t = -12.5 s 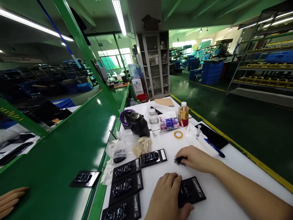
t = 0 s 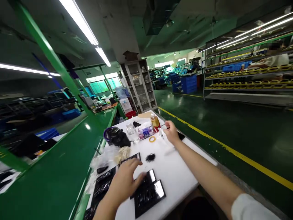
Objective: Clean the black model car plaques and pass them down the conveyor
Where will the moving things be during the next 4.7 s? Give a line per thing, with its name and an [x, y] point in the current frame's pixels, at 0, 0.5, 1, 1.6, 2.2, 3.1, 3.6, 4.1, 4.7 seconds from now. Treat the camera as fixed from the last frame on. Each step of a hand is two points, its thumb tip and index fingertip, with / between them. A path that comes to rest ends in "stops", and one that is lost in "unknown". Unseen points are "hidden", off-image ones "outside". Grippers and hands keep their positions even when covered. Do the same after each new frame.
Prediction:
clear plastic syringe: [164, 125] [169, 127] [166, 132] [162, 150] [160, 154] [160, 154] [160, 154] [170, 134] [174, 163]
right hand: [165, 130]/[164, 124] [163, 129]/[163, 129] [163, 133]/[165, 131] [159, 138]/[157, 155] [154, 141]/[155, 157] [153, 142]/[155, 157] [153, 143]/[155, 157] [159, 135]/[163, 139] [170, 151]/[163, 171]

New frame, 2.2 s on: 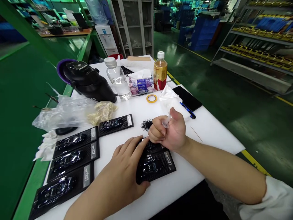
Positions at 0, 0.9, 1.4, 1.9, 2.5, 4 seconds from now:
clear plastic syringe: [166, 122] [165, 122] [165, 123] [188, 96] [187, 140] [183, 140]
right hand: [172, 104]/[168, 133] [170, 105]/[167, 134] [168, 108]/[168, 134] [178, 93]/[183, 102] [203, 130]/[184, 162] [190, 132]/[182, 159]

